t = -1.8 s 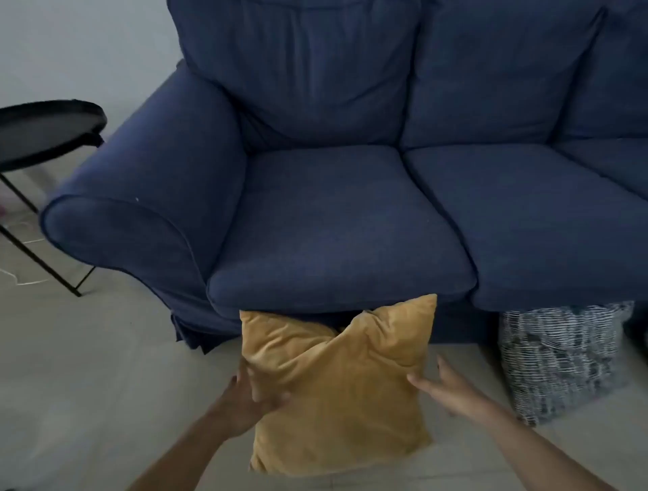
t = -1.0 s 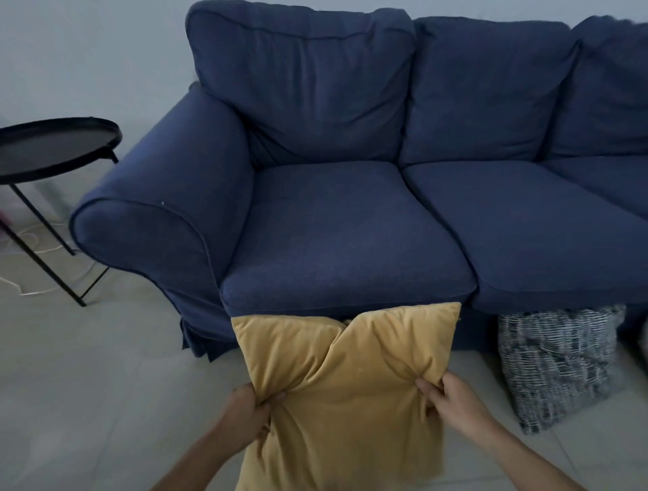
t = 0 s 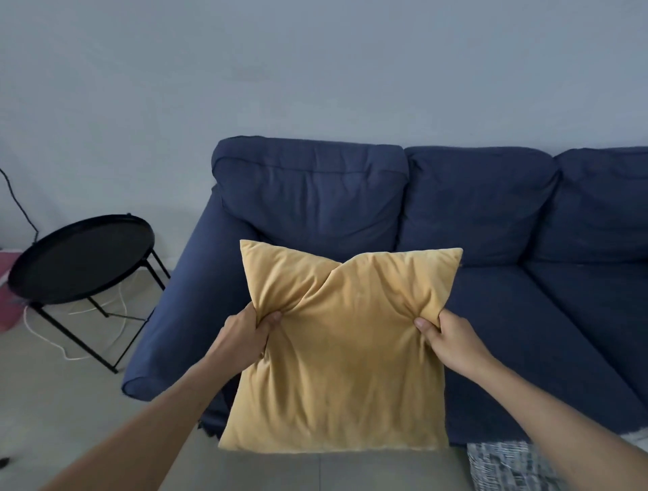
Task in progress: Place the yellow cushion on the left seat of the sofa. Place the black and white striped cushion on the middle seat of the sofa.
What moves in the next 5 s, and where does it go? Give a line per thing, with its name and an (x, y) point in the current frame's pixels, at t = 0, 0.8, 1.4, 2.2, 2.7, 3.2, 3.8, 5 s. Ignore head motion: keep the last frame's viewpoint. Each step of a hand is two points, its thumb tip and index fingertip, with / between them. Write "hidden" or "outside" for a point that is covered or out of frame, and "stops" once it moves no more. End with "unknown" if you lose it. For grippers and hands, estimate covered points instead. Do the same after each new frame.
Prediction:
yellow cushion: (346, 349) (327, 254) (326, 252) (325, 247) stops
black and white striped cushion: (511, 469) (511, 469) (511, 469) (511, 469) (511, 469) (511, 469) (511, 474) outside
left hand: (279, 311)/(266, 327) (282, 226)/(275, 234) (292, 225)/(275, 217) (523, 345)/(486, 318) (577, 463)/(544, 423) (517, 478)/(486, 437) (502, 471)/(492, 428) outside/(565, 431)
right hand: (416, 318)/(421, 331) (368, 225)/(372, 232) (380, 226)/(389, 222) (603, 348)/(597, 322) (620, 460)/(612, 426) (573, 470)/(572, 437) (554, 464)/(553, 427) outside

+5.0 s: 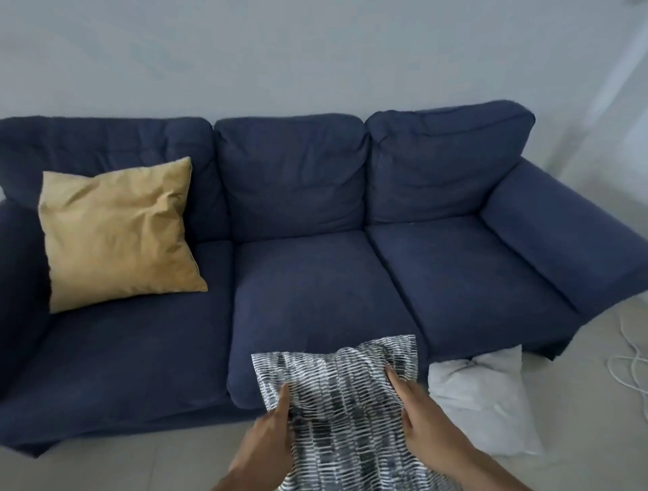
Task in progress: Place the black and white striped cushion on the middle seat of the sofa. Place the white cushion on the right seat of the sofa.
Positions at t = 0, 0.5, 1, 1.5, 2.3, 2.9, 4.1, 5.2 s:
black and white striped cushion: (346, 430) (315, 240) (295, 203) (295, 209) (299, 212) stops
white cushion: (484, 403) (484, 403) (484, 403) (484, 403) (484, 403) (484, 403) (493, 412) (560, 316)
left hand: (294, 431)/(280, 374) (263, 223)/(258, 185) (259, 194)/(255, 169) (264, 206)/(258, 179) (398, 268)/(389, 239) (493, 398)/(472, 370) (493, 422)/(462, 378) (548, 326)/(515, 274)
right hand: (402, 414)/(385, 362) (360, 213)/(352, 177) (326, 189)/(322, 164) (325, 198)/(325, 175) (495, 268)/(492, 246) (550, 387)/(543, 364) (513, 406)/(522, 377) (598, 314)/(606, 281)

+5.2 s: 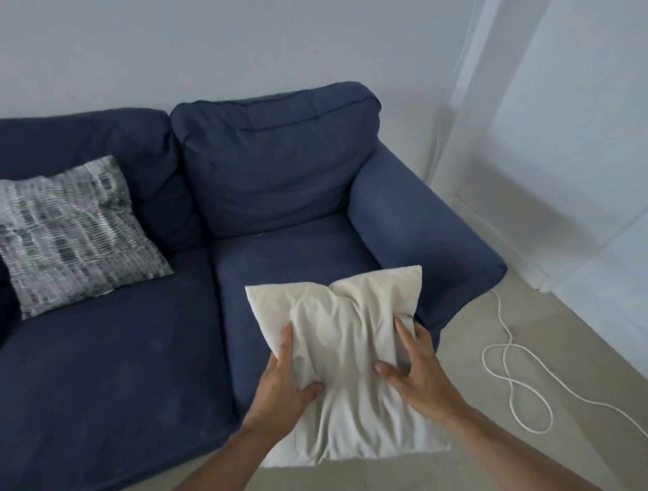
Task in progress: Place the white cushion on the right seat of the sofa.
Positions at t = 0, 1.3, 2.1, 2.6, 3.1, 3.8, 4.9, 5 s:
white cushion: (344, 364) (278, 212) (277, 204) (281, 211) (280, 206) (281, 219) stops
left hand: (322, 384)/(285, 320) (260, 230)/(235, 193) (248, 212)/(217, 184) (221, 168)/(223, 185) (219, 156)/(218, 178) (245, 207)/(242, 227) (281, 191)/(270, 177) (278, 202)/(265, 189)
right hand: (375, 362)/(396, 313) (302, 208)/(311, 178) (314, 180)/(317, 166) (313, 152)/(317, 161) (316, 144)/(321, 153) (323, 186)/(323, 196) (283, 197)/(284, 175) (283, 203)/(286, 183)

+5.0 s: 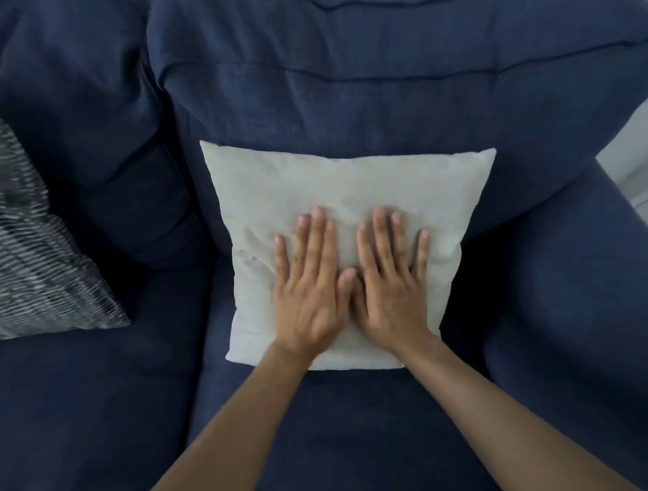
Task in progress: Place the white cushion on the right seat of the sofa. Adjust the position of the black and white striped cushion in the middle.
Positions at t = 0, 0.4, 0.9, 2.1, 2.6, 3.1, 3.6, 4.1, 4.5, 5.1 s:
black and white striped cushion: (30, 248) (30, 248) (30, 248) (30, 248) (30, 248) (28, 244) (35, 232) (35, 246) (38, 254) (25, 245)
white cushion: (344, 258) (345, 255) (349, 250) (373, 264) stops
left hand: (342, 264)/(320, 222) (272, 254)/(234, 220) (250, 307)/(214, 293) outside outside outside outside outside outside outside
right hand: (351, 264)/(371, 219) (413, 263)/(458, 227) (431, 308)/(472, 286) outside outside outside/(2, 149) (2, 108)/(44, 138) outside/(12, 207) outside/(32, 196) outside

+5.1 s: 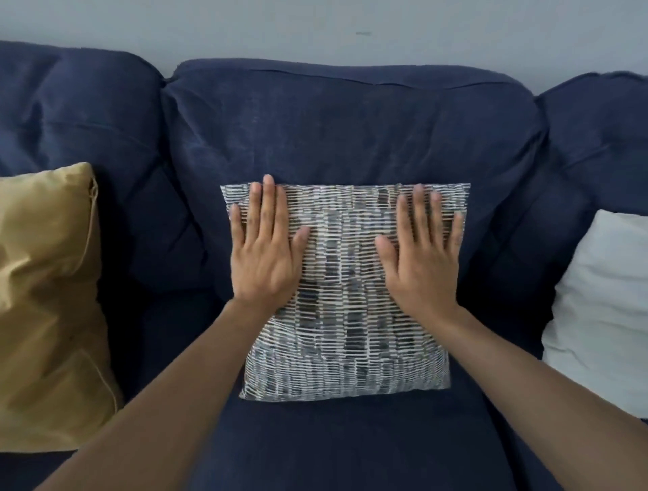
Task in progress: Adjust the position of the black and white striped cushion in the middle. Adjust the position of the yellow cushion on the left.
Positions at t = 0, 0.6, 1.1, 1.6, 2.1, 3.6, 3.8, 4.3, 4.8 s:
yellow cushion: (38, 309) (38, 309) (38, 309) (38, 309) (38, 309) (38, 309) (38, 309) (16, 325) (24, 308)
black and white striped cushion: (344, 289) (345, 288) (348, 290) (348, 293) (352, 286) (386, 292) stops
left hand: (301, 228)/(273, 191) (294, 286)/(265, 256) (335, 339)/(275, 314) (248, 226)/(246, 237) (246, 202)/(239, 235) outside outside outside outside
right hand: (382, 238)/(409, 196) (371, 294)/(394, 254) (363, 354)/(391, 315) (453, 225)/(452, 225) (446, 210)/(454, 220) outside/(48, 214) (22, 207)/(90, 220) (42, 203)/(57, 200) (66, 186)/(112, 183)

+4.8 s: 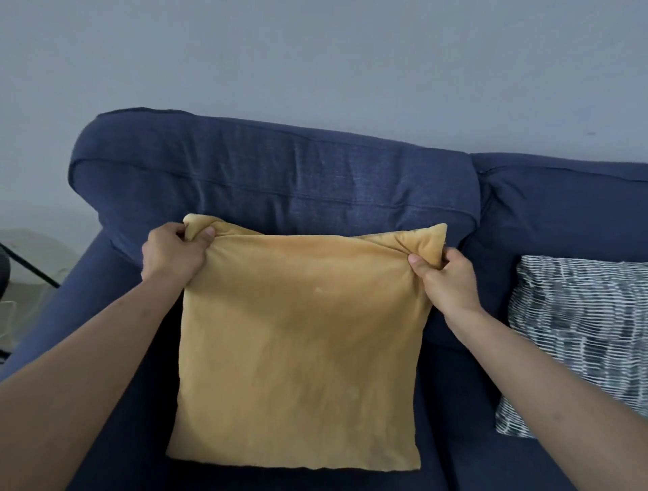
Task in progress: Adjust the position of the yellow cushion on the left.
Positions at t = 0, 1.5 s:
yellow cushion: (302, 346) (312, 337)
left hand: (211, 225)/(194, 231) (206, 377)/(174, 349)
right hand: (414, 252)/(428, 248) (311, 408)/(348, 363)

